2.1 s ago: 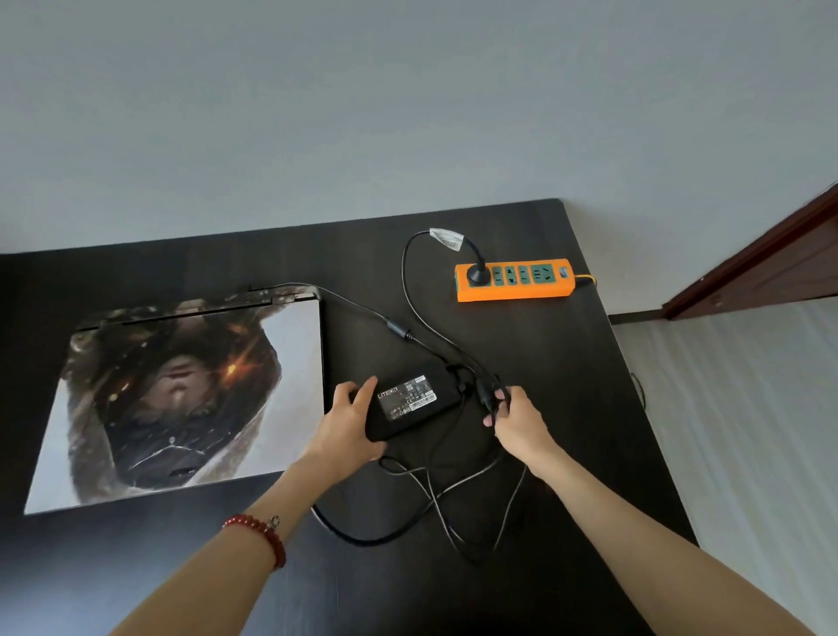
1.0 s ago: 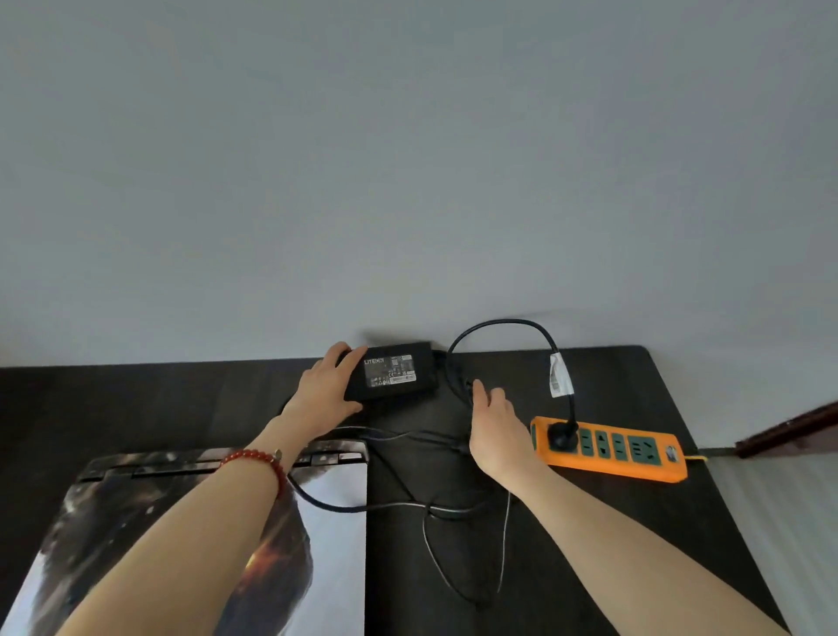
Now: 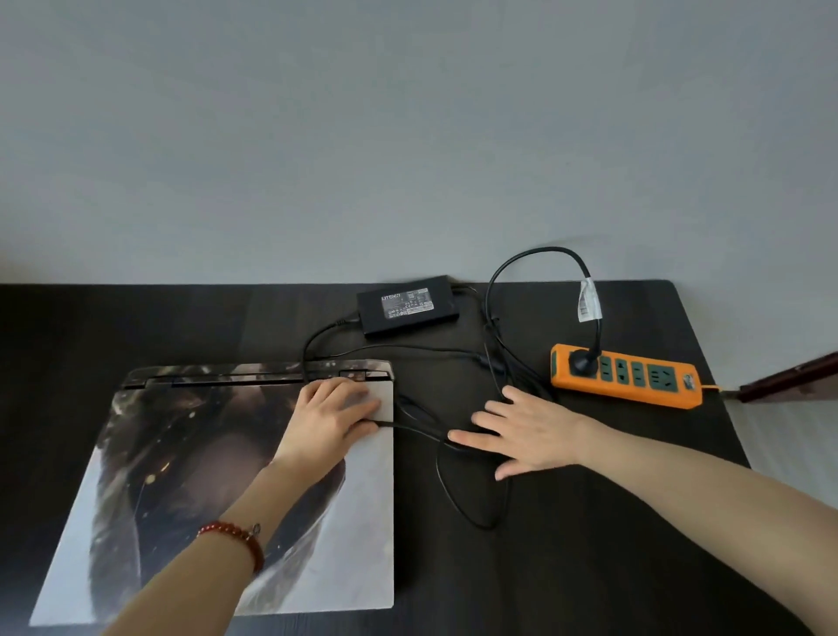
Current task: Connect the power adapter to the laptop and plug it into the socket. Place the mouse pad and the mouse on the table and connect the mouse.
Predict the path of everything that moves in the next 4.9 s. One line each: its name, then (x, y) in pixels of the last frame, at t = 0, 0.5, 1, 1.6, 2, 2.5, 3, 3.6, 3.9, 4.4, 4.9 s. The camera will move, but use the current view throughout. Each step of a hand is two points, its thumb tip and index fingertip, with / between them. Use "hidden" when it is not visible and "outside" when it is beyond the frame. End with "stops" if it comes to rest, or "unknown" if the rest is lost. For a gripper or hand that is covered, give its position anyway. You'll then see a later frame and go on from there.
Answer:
left hand: (367, 430)/(371, 409) (344, 357)/(343, 358) (311, 327)/(314, 326) (388, 359)/(392, 338) (344, 486)/(340, 452) outside unknown
right hand: (496, 480)/(451, 420) (490, 417)/(445, 395) (443, 297)/(426, 248) (444, 362)/(434, 319) (443, 477)/(423, 437) outside unknown

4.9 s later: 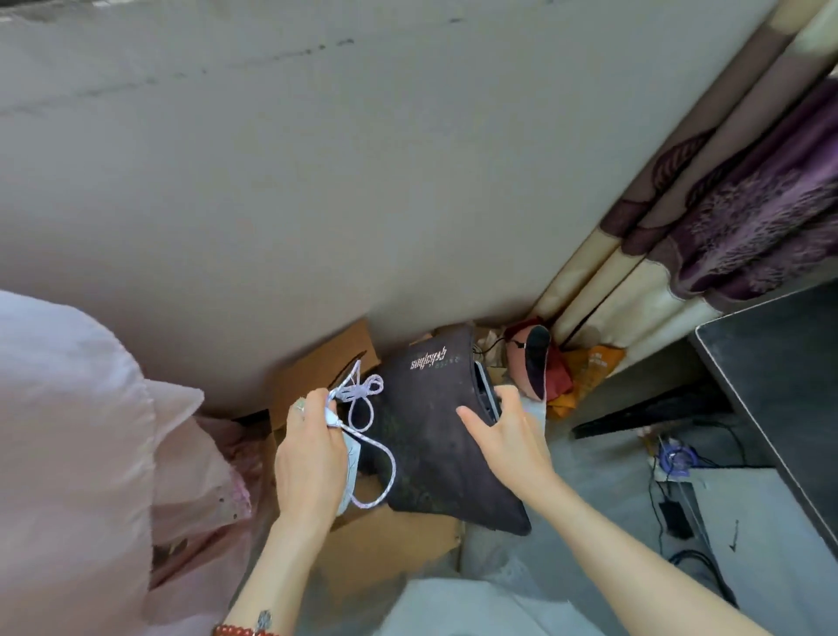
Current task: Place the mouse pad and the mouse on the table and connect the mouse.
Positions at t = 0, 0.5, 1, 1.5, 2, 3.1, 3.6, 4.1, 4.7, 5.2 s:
white wired mouse: (346, 469) (426, 479) outside outside outside outside outside outside outside outside
black and green mouse pad: (439, 433) (657, 444) outside outside outside outside outside outside outside outside
black wired keyboard: (369, 426) (504, 418) outside outside outside outside stops
left hand: (319, 421)/(330, 396) (411, 389)/(430, 362) outside outside outside outside outside outside outside outside
right hand: (458, 403)/(483, 394) (751, 408)/(795, 384) unknown

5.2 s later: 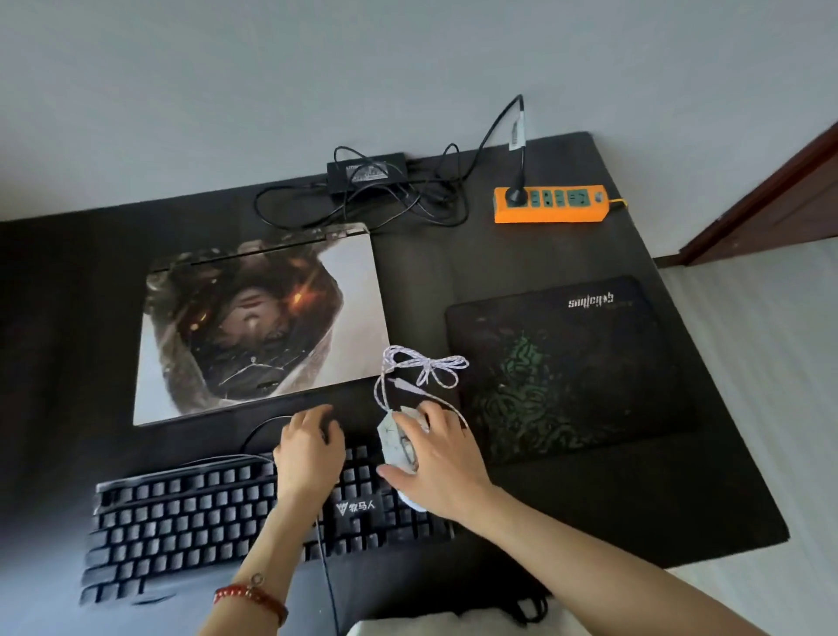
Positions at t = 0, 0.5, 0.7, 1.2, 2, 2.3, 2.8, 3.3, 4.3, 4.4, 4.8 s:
white wired mouse: (406, 456) (525, 356) (653, 286) (562, 367) (568, 380) (567, 380) (552, 359) (555, 366) (568, 356) stops
left hand: (330, 423)/(328, 407) (364, 391)/(372, 378) (424, 352)/(430, 335) (495, 390)/(483, 345) (563, 369)/(534, 340) (536, 333)/(532, 325) (525, 342)/(523, 332) (560, 344)/(528, 328) (544, 356)/(529, 344) (500, 346)/(493, 336) (348, 322)/(336, 300)
right hand: (382, 468)/(395, 411) (509, 375)/(534, 319) (626, 308)/(677, 246) (539, 372)/(571, 329) (662, 320)/(653, 321) (633, 253)/(627, 245) (558, 193)/(548, 180) (673, 199)/(673, 188) (498, 167)/(492, 172) (478, 220)/(478, 218) (413, 285)/(417, 293)

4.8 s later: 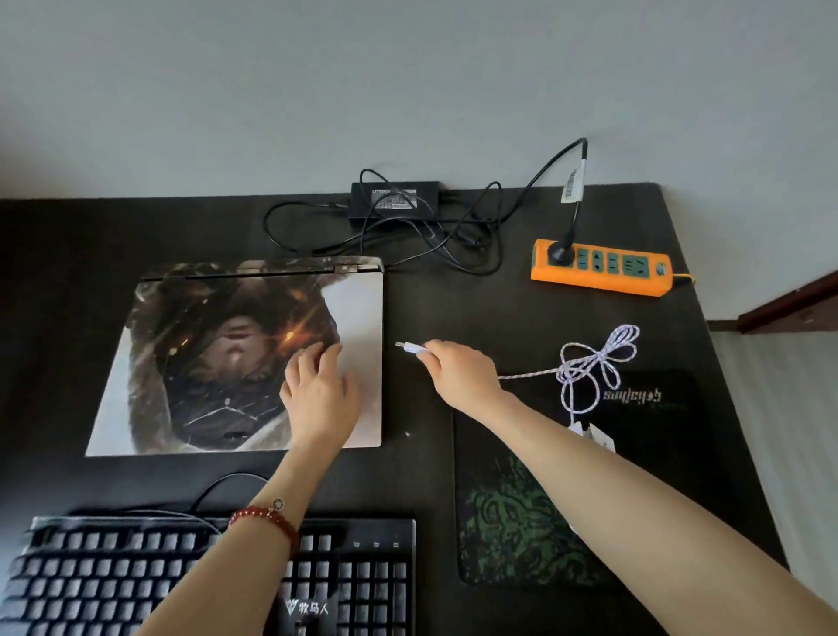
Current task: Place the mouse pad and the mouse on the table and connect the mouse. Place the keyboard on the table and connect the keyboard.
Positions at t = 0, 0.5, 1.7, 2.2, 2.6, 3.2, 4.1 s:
black wired keyboard: (209, 580) (209, 580) (209, 580) (209, 580) (209, 580) outside outside
left hand: (342, 375)/(334, 346) (344, 367)/(324, 341) (346, 368)/(325, 341) (346, 367)/(329, 343) (306, 447)/(287, 416) outside outside
right hand: (423, 346)/(427, 351) (415, 333)/(408, 327) (410, 348)/(404, 345) (406, 346)/(400, 342) (404, 428)/(389, 401) (282, 600)/(254, 578) (70, 591)/(120, 492)

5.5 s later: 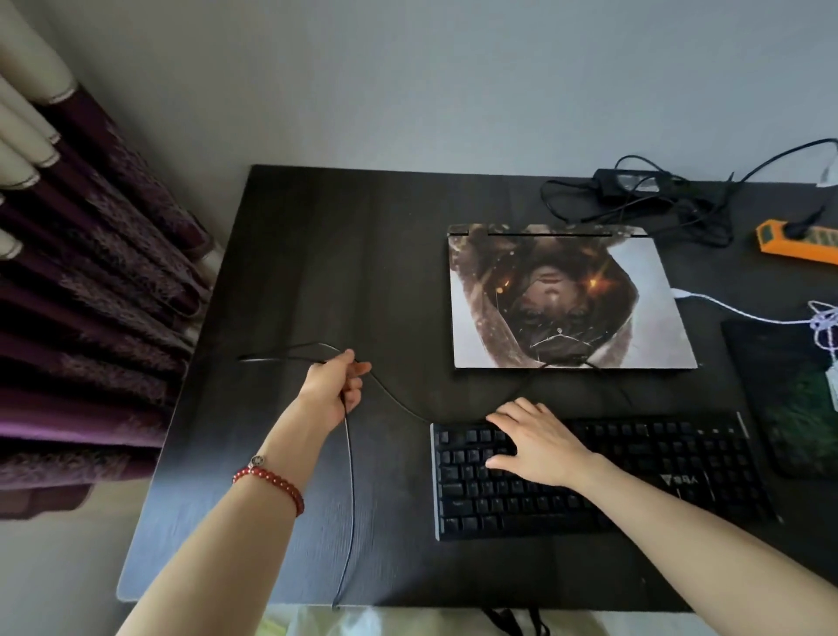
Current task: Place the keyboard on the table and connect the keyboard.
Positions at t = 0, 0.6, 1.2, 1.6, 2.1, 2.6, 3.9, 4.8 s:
black wired keyboard: (596, 475) (540, 431) stops
left hand: (352, 355)/(355, 363) (256, 247)/(302, 287) (241, 300)/(243, 305) (238, 142)/(249, 133) (181, 53)/(207, 40) (170, 224)/(184, 210) (419, 310)/(426, 307) (428, 300)/(432, 290)
right hand: (485, 455)/(486, 410) (335, 385)/(334, 409) (492, 293)/(478, 292) (439, 303)/(461, 324) (380, 108)/(382, 92) (454, 249)/(460, 248) (452, 300)/(441, 297) (470, 309)/(469, 281)

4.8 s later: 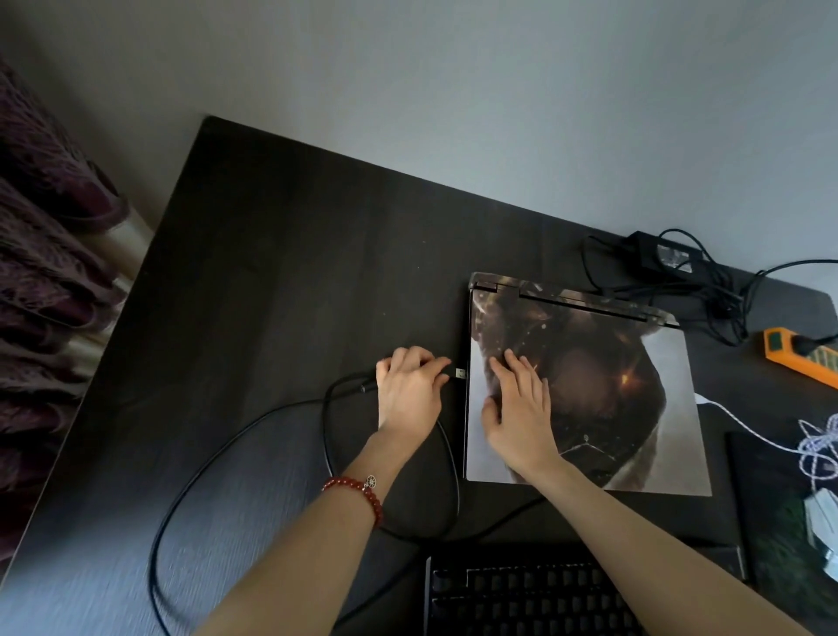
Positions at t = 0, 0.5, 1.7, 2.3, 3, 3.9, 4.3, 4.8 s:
left hand: (439, 371)/(444, 355) (437, 368)/(447, 355) (434, 387)/(445, 374) (434, 377)/(443, 364) (442, 399)/(443, 381) (439, 390)/(448, 374) (440, 391)/(448, 376) (444, 380)/(447, 365)

